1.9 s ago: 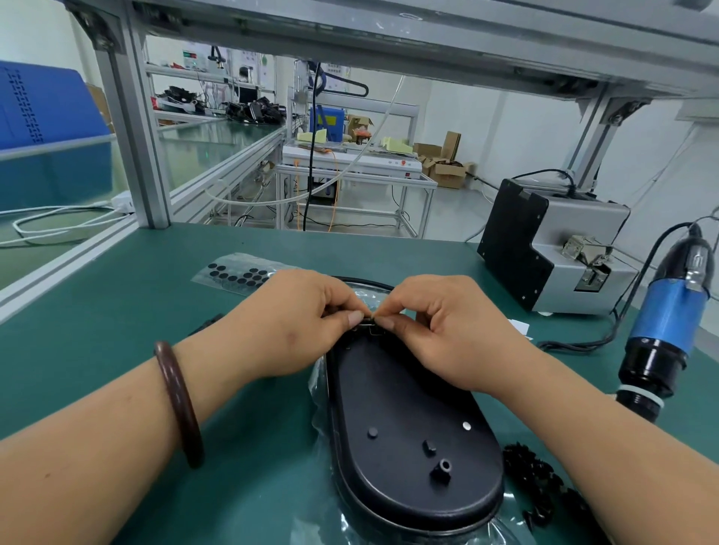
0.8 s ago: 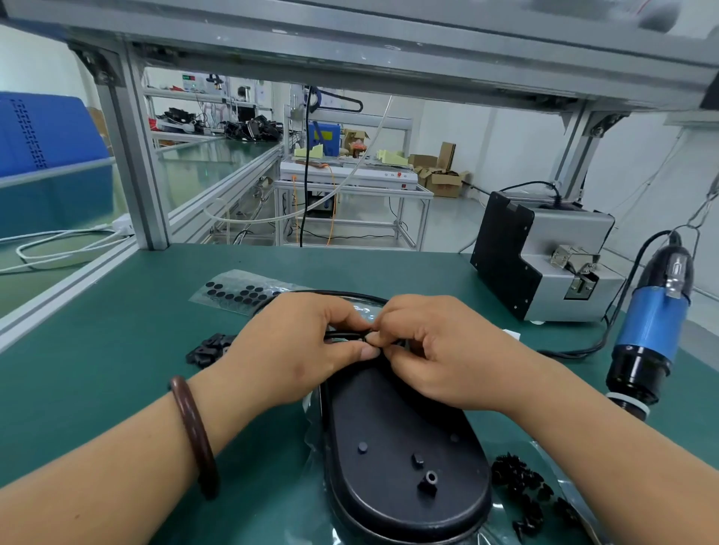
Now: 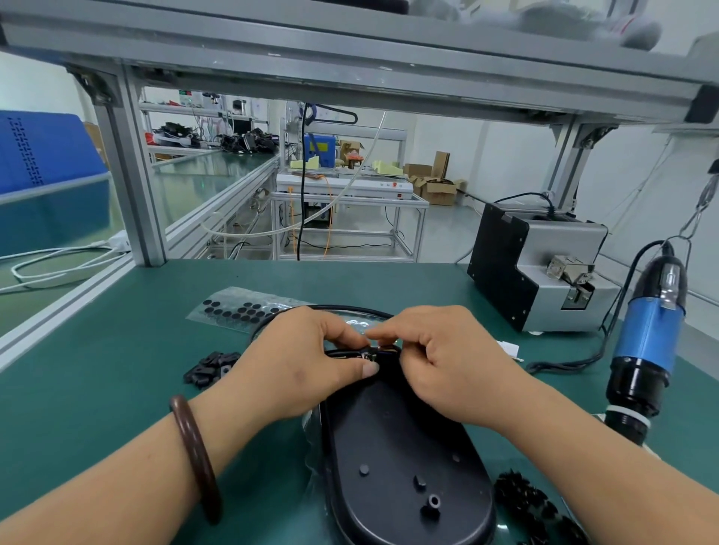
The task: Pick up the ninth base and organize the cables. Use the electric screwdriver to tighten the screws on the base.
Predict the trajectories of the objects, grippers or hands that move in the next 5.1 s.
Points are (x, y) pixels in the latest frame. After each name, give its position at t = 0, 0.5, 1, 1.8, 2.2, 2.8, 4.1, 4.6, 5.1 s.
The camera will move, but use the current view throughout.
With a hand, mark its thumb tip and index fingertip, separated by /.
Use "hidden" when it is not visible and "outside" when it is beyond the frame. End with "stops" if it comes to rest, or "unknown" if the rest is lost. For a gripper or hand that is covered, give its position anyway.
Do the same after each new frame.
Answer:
blue and black electric screwdriver: (648, 335) (648, 335) (648, 335) (648, 335) (648, 335) (648, 335) (554, 177) (532, 160) (474, 174)
right hand: (412, 347)/(356, 335) (412, 341)/(373, 333) (386, 351)/(355, 346) (377, 353)/(369, 358) (378, 354)/(367, 354) (573, 224)/(563, 204) (564, 158)/(514, 164) (544, 107)/(495, 130) (456, 158)/(436, 148)

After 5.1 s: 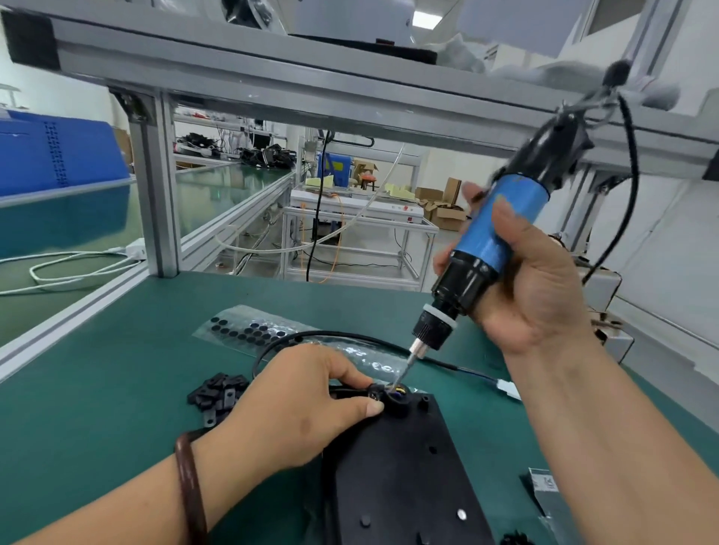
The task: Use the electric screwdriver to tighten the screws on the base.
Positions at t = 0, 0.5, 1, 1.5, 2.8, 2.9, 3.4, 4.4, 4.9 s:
blue and black electric screwdriver: (497, 228) (501, 238) (475, 249) (469, 256) (461, 258) stops
right hand: (478, 208)/(458, 194) (434, 235)/(454, 206) (415, 253)/(429, 213) (412, 261)/(424, 217) (404, 266)/(417, 224) (399, 269)/(414, 227) (402, 272)/(411, 225) (408, 269)/(415, 219) (404, 274)/(414, 228)

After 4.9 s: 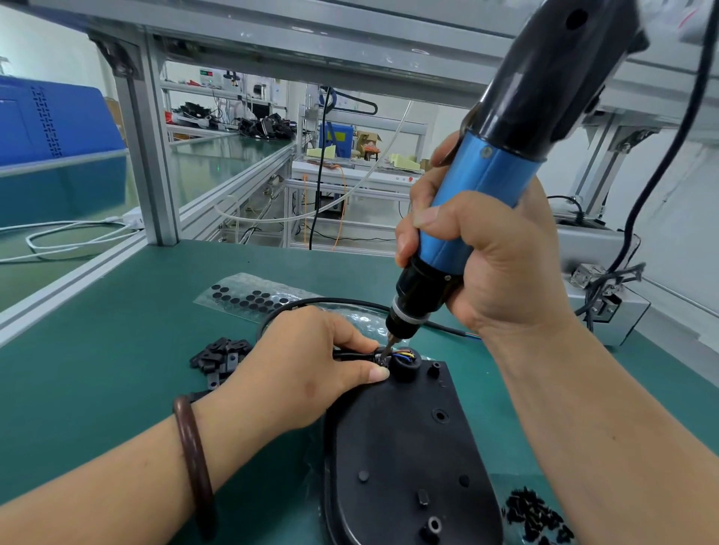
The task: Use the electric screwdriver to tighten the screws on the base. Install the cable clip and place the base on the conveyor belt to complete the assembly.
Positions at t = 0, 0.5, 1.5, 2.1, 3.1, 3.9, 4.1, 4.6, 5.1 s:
blue and black electric screwdriver: hidden hidden hidden hidden hidden (623, 246) (665, 293) (716, 331) (666, 332)
left hand: (388, 370)/(379, 346) (390, 368)/(407, 323) (388, 364)/(394, 337) (389, 363)/(392, 336) (386, 363)/(390, 305) (386, 356)/(396, 317) (387, 357)/(397, 326) (385, 360)/(395, 331) (384, 357)/(382, 329)
right hand: (413, 224)/(424, 172) (415, 220)/(420, 155) (415, 220)/(424, 159) (414, 220)/(422, 159) (445, 193)/(457, 138) (511, 255)/(533, 240) (539, 286)/(564, 269) (595, 296)/(620, 288) (607, 285)/(622, 314)

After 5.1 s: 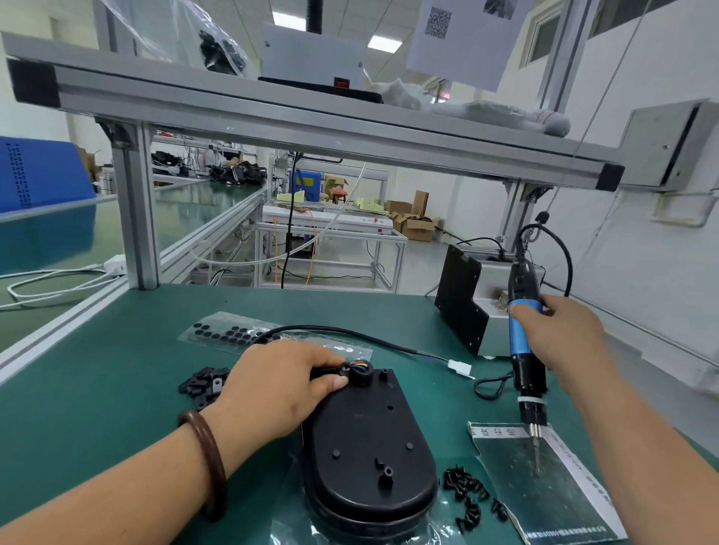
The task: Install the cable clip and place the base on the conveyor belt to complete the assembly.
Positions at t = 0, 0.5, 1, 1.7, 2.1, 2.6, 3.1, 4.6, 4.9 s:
blue and black electric screwdriver: (526, 331) (554, 329) stops
clear plastic sheet of black round pads: (273, 337) (273, 337) (268, 342) (291, 351) (208, 264) (330, 308) (325, 319) (339, 310) (341, 309)
left hand: (345, 371)/(344, 349) (349, 366)/(349, 346) (232, 326)/(252, 291) (268, 357)/(266, 331) (191, 273)/(171, 262) (322, 328)/(312, 316) (327, 330)/(306, 332) (350, 308)/(344, 295) (345, 300)/(338, 302)
right hand: (512, 305)/(525, 327) (407, 300)/(406, 295) (321, 334)/(356, 356) (410, 261)/(402, 279) (402, 261)/(397, 283) (334, 307)/(335, 261) (375, 278)/(363, 260) (348, 305)/(348, 303) (348, 303)/(344, 298)

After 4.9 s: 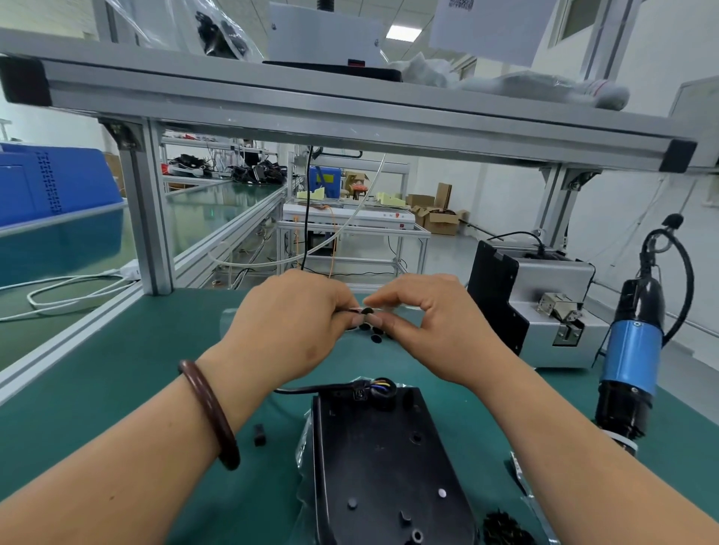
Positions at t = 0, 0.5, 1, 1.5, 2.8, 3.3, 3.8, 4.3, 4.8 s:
clear plastic sheet of black round pads: (357, 320) (357, 314) (353, 320) (354, 329) (345, 347) (340, 365) (394, 362) stops
small black round pad: hidden hidden hidden (362, 315) (359, 317) (361, 321) (388, 375) (417, 433) (414, 437)
left hand: (363, 310)/(354, 312) (365, 304)/(355, 307) (363, 303)/(339, 319) (367, 309)/(349, 318) (346, 332)/(344, 309) (346, 330)/(361, 321) (370, 373)/(385, 359) (386, 414)/(383, 397) (388, 417)/(379, 400)
right hand: (365, 313)/(361, 307) (371, 306)/(371, 304) (375, 302)/(371, 286) (367, 311)/(370, 314) (366, 313)/(369, 320) (363, 314)/(366, 323) (400, 392)/(406, 394) (419, 429)/(424, 430) (419, 425)/(422, 430)

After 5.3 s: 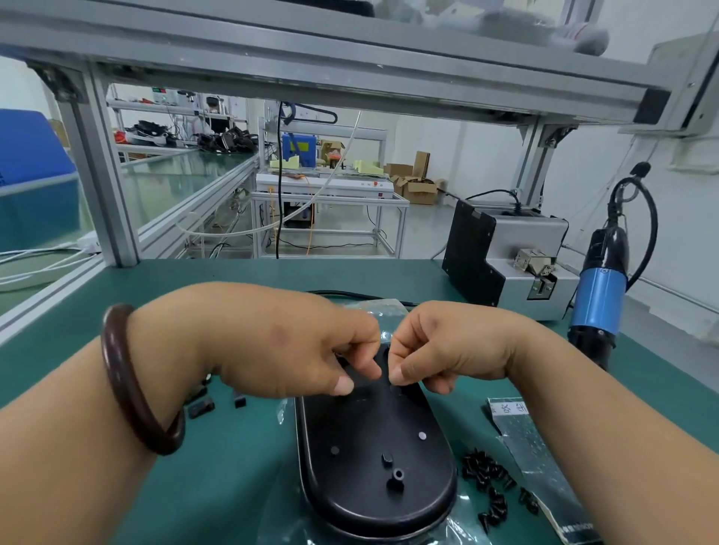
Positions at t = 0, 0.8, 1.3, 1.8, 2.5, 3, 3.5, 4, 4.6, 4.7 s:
clear plastic sheet of black round pads: (376, 311) (376, 311) (376, 311) (376, 311) (304, 323) (310, 312) (298, 305) (282, 309) (257, 282) (262, 279)
left hand: (356, 386)/(360, 374) (352, 405)/(378, 418) (369, 395)/(396, 402) (246, 278)/(261, 271) (304, 312)/(275, 283) (302, 346)/(285, 281) (297, 306)/(293, 256) (281, 345)/(255, 291) (253, 300)/(246, 265) (257, 294)/(262, 275)
right hand: (395, 380)/(399, 382) (387, 349)/(408, 371) (383, 350)/(395, 368) (376, 386)/(423, 361) (389, 383)/(426, 364) (380, 358)/(415, 374) (371, 384)/(417, 374) (375, 386)/(419, 386) stops

